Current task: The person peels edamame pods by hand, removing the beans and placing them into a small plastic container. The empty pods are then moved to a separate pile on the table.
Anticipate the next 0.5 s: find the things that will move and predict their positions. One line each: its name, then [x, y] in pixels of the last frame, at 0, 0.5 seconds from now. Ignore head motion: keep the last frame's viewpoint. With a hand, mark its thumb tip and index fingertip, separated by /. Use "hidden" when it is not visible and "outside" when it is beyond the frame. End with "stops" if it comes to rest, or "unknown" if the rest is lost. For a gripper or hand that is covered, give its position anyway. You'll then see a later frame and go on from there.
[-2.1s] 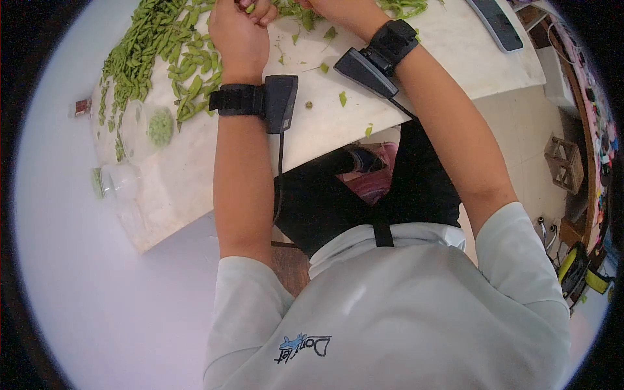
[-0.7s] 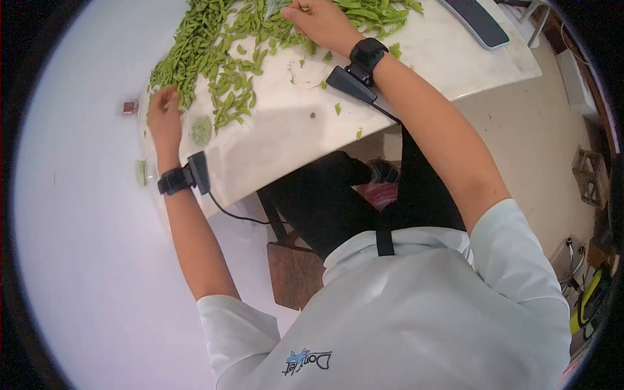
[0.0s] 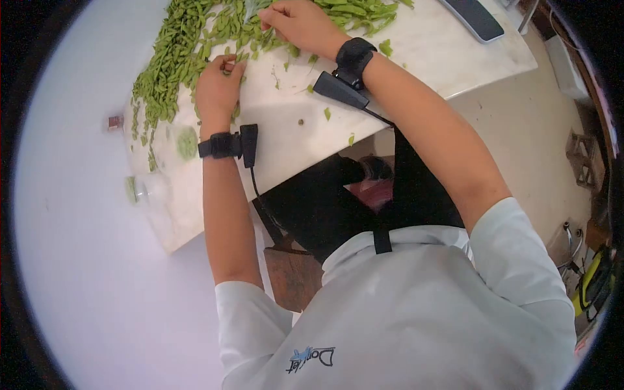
left hand: [242, 63]/[235, 61] [239, 22]/[235, 20]

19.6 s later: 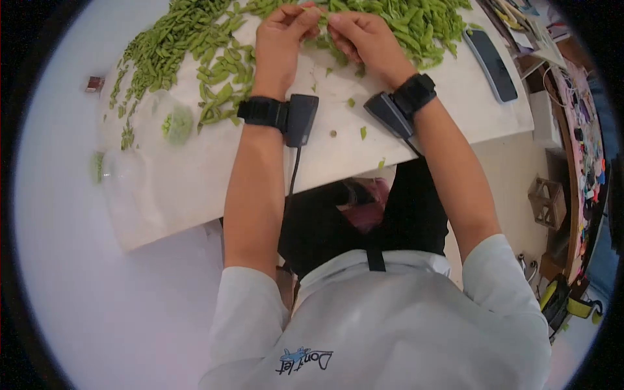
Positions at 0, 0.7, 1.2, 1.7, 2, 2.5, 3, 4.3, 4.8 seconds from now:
left hand: [308, 9]/[312, 5] [323, 15]/[322, 10] [329, 15]/[326, 7] [337, 29]/[332, 17] [346, 30]/[336, 24] [349, 33]/[339, 35] [352, 32]/[341, 33] [345, 29]/[336, 38] [348, 28]/[334, 32]
right hand: [328, 18]/[336, 44] [343, 10]/[350, 35] [345, 7]/[348, 33] [351, 9]/[363, 35] [356, 11]/[369, 35] [361, 10]/[375, 34] [362, 11]/[372, 34] [354, 12]/[356, 34] [352, 14]/[356, 36]

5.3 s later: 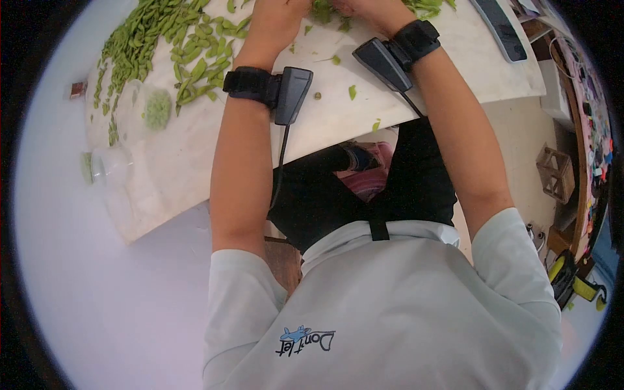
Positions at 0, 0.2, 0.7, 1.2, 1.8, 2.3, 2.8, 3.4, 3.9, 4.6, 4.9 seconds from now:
right hand: outside outside outside outside/[338, 15] outside outside outside outside outside outside outside

